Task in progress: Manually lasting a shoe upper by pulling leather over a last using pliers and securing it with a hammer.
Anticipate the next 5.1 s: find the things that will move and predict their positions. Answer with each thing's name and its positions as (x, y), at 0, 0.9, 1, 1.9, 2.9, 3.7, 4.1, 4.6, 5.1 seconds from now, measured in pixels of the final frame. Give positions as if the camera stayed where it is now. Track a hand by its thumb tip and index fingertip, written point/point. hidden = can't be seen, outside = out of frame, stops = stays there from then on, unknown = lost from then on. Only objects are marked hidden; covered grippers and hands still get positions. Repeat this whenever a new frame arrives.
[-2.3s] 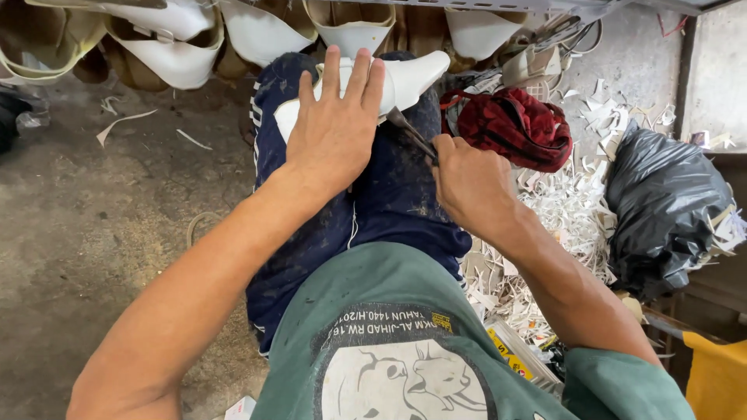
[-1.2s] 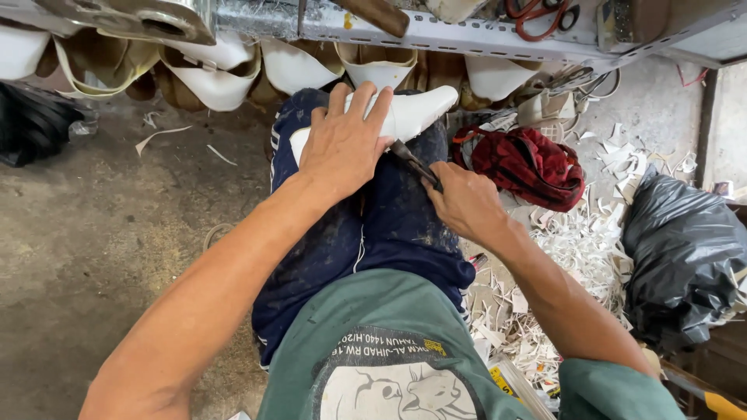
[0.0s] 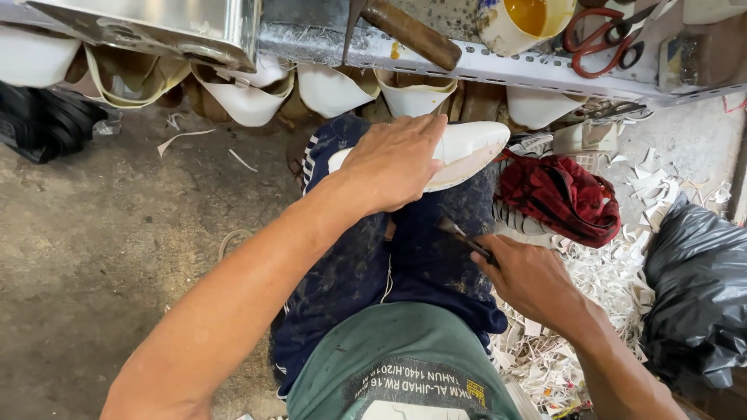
white shoe on a last: (423, 157) (429, 164) (429, 164) (435, 180) (426, 179) (418, 179) (419, 174) (421, 187) (416, 189)
dark metal lasting pliers: (469, 243) (475, 209) (478, 206) (488, 205) (490, 229) (483, 201) (480, 196) (473, 215) (471, 218)
left hand: (436, 164)/(441, 126) (439, 179)/(449, 133) (441, 182)/(451, 136) (437, 194)/(460, 148) (443, 196)/(459, 148) (440, 197)/(442, 145) (445, 189)/(443, 141) (449, 201)/(447, 152) (446, 207)/(446, 160)
right hand: (483, 260)/(483, 257) (492, 241)/(485, 209) (494, 237)/(487, 204) (494, 233)/(497, 223) (484, 244)/(466, 232) (513, 215)/(511, 198) (510, 212)/(508, 211) (486, 234)/(496, 222) (479, 238)/(490, 229)

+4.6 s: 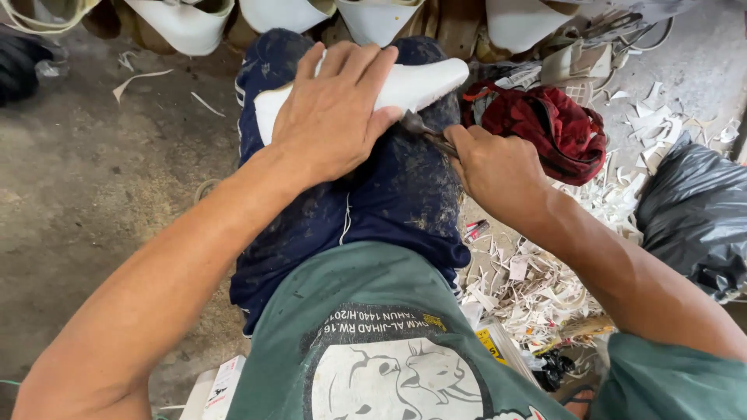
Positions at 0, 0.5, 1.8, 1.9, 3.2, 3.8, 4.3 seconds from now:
white shoe on a last: (362, 96) (357, 99) (350, 91) (351, 88) (346, 92) (346, 94) (357, 93)
dark metal lasting pliers: (434, 136) (432, 141) (429, 246) stops
wooden-handled cobbler's hammer: hidden hidden (565, 32) (457, 71) (472, 64) (473, 52) (403, 98)
left hand: (395, 112)/(391, 51) (393, 121)/(388, 61) (373, 85)/(392, 42) (379, 87)/(399, 41) (371, 106)/(394, 41) (376, 104)/(396, 40) (372, 30)/(391, 44)
right hand: (446, 156)/(457, 142) (438, 161)/(451, 151) (517, 58)/(505, 62) (417, 92)/(437, 75) (433, 78)/(443, 104) (442, 69)/(458, 80) (410, 118)/(415, 137)

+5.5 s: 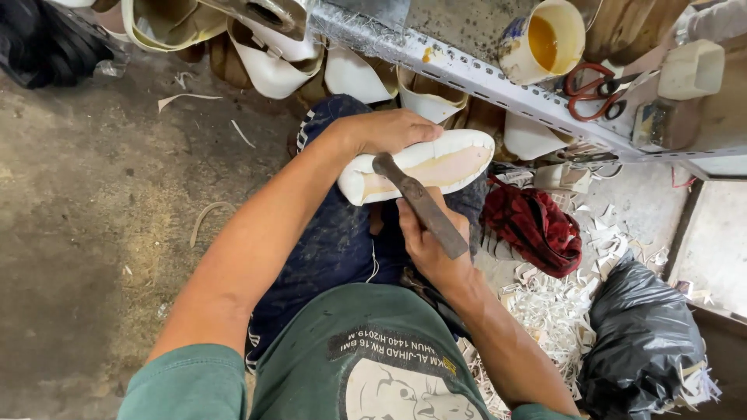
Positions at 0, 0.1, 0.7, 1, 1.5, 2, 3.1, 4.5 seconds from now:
white shoe on a last: (418, 167) (419, 165) (408, 169) (423, 201) (415, 186) (418, 193) (431, 183) (403, 188)
wooden-handled cobbler's hammer: (421, 207) (443, 220) (499, 187) (562, 204) (567, 226) (508, 200) (488, 253) (445, 50)
left hand: (438, 129)/(444, 136) (437, 128)/(444, 135) (428, 128)/(439, 135) (427, 216)/(462, 171) (428, 215)/(422, 164) (453, 221)/(439, 183) (449, 206)/(434, 170) (430, 273)/(422, 266)
right hand: (408, 208)/(419, 203) (419, 211)/(419, 193) (463, 181)/(475, 189) (531, 192)/(516, 221) (546, 220)/(525, 235) (492, 200)/(495, 188) (471, 247)/(466, 250) (493, 129)/(489, 114)

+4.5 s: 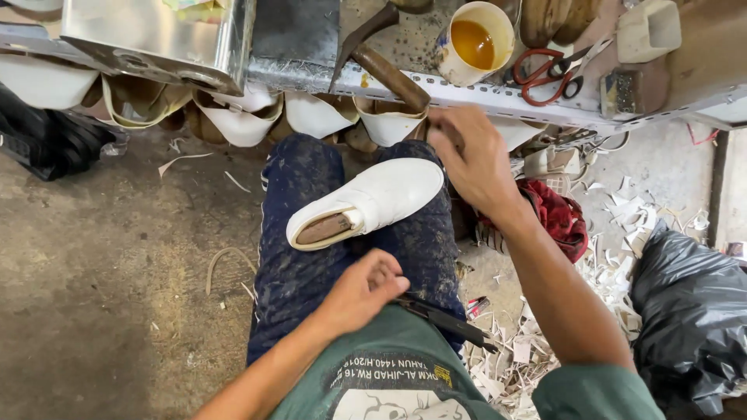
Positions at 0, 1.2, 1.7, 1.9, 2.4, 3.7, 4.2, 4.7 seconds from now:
white shoe on a last: (366, 203) (353, 202) (354, 201) (352, 201) (377, 227) (378, 226) (390, 220) (383, 226)
dark metal lasting pliers: (441, 318) (452, 251) (458, 250) (457, 250) (487, 247) (424, 223) (451, 218) (431, 222)
left hand: (406, 282)/(399, 276) (306, 179)/(361, 170) (309, 176)/(364, 173) (307, 177)/(362, 175) (391, 253)/(366, 187) (379, 205)/(384, 161) (398, 207)/(396, 166) (389, 207)/(388, 173)
right hand: (435, 132)/(430, 118) (455, 243)/(441, 245) (456, 243)/(442, 243) (455, 242)/(441, 243) (468, 253)/(451, 258) (431, 236)/(425, 256) (472, 230)/(449, 223) (479, 222)/(456, 204)

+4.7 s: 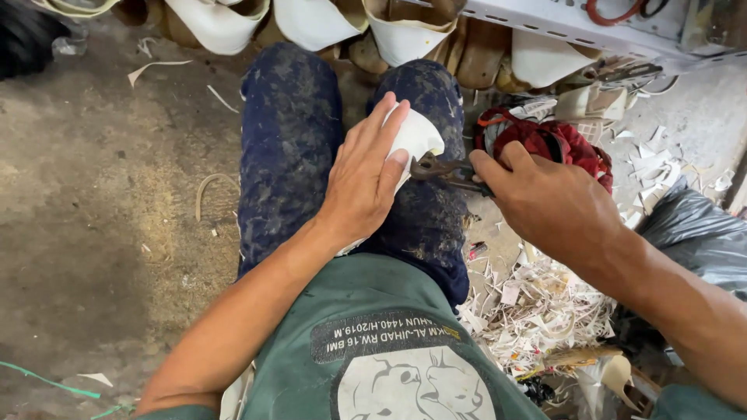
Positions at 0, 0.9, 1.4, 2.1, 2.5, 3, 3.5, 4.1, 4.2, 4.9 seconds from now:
white shoe on a last: (391, 173) (376, 181) (390, 169) (379, 173) (378, 177) (387, 172) (380, 174) (388, 176) stops
dark metal lasting pliers: (451, 174) (436, 180) (463, 166) (438, 186) (435, 177) (451, 174) (435, 185) (432, 200) stops
left hand: (401, 152)/(403, 106) (383, 143)/(398, 98) (411, 150)/(421, 113) (398, 147)/(406, 110) (390, 143)/(406, 106) (404, 147)/(418, 120) (406, 149)/(414, 116) (408, 159)/(418, 120) stops
right hand: (507, 176)/(482, 152) (445, 194)/(427, 201) (492, 184)/(470, 176) (455, 209)/(450, 181) (454, 189)/(443, 201) (484, 189)/(459, 159) (454, 201)/(444, 180) (461, 231)/(450, 195) (455, 221)/(445, 194) (457, 231)/(445, 201)

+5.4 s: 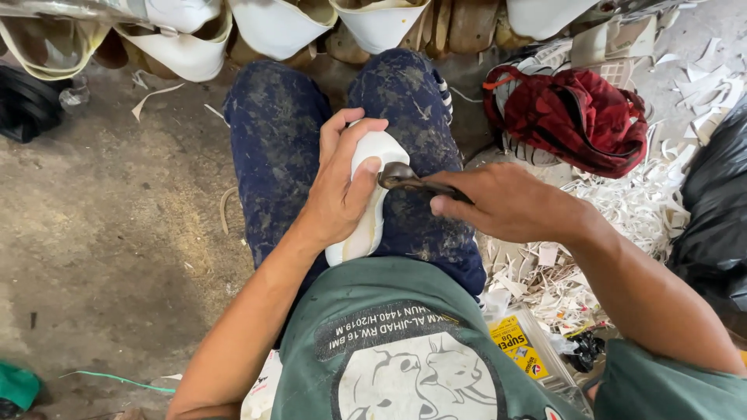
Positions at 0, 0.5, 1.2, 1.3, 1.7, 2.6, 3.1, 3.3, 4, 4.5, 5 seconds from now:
white shoe on a last: (365, 198) (372, 198) (362, 191) (360, 195) (361, 197) (365, 196) (363, 199) (358, 196) (357, 199) (360, 197) (328, 183)
dark metal lasting pliers: (420, 184) (426, 203) (416, 240) stops
wooden-handled cobbler's hammer: hidden hidden hidden outside (480, 72) (471, 173) (446, 179) (425, 174) (471, 169) (429, 176) (522, 153)
left hand: (376, 165)/(384, 125) (385, 174)/(395, 134) (391, 157)/(373, 115) (387, 158)/(346, 104) (396, 160)/(327, 98) (393, 147)/(379, 106) (392, 146)/(376, 105) (389, 146)/(375, 104) (390, 144)/(376, 104) (385, 146)/(373, 102) (388, 148)/(384, 67)
right hand: (434, 196)/(432, 194) (433, 220)/(449, 237) unknown

